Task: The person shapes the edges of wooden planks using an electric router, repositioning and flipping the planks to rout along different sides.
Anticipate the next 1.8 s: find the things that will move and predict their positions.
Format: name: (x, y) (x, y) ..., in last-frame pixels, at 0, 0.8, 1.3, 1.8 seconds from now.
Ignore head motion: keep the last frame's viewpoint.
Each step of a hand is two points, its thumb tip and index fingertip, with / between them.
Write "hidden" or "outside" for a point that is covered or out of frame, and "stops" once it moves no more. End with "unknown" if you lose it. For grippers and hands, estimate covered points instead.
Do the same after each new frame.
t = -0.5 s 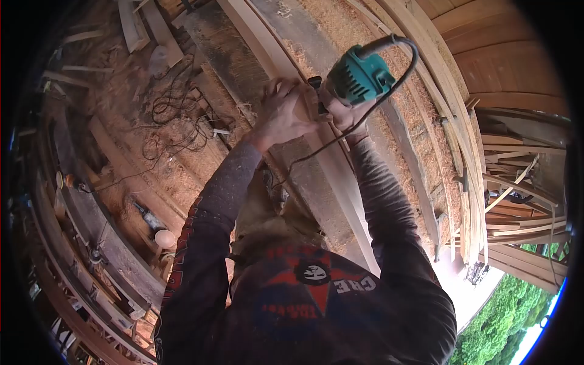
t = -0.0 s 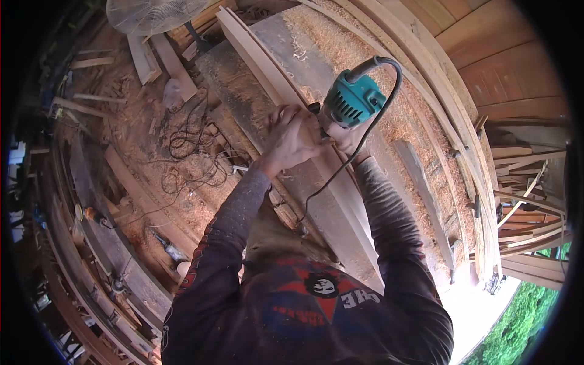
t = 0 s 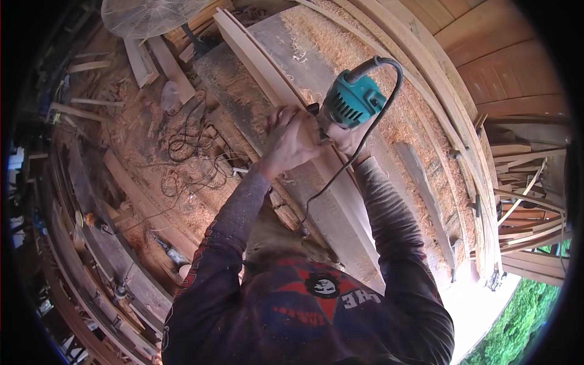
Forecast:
teal corded electric router: (347, 106) (280, 27) (252, 3) outside
left hand: (322, 148)/(307, 114) (266, 75)/(249, 48) (246, 49)/(230, 28) (248, 53)/(227, 37)
right hand: (323, 122)/(328, 106) (256, 40)/(260, 28) (231, 17)/(232, 14) (230, 10)/(233, 5)

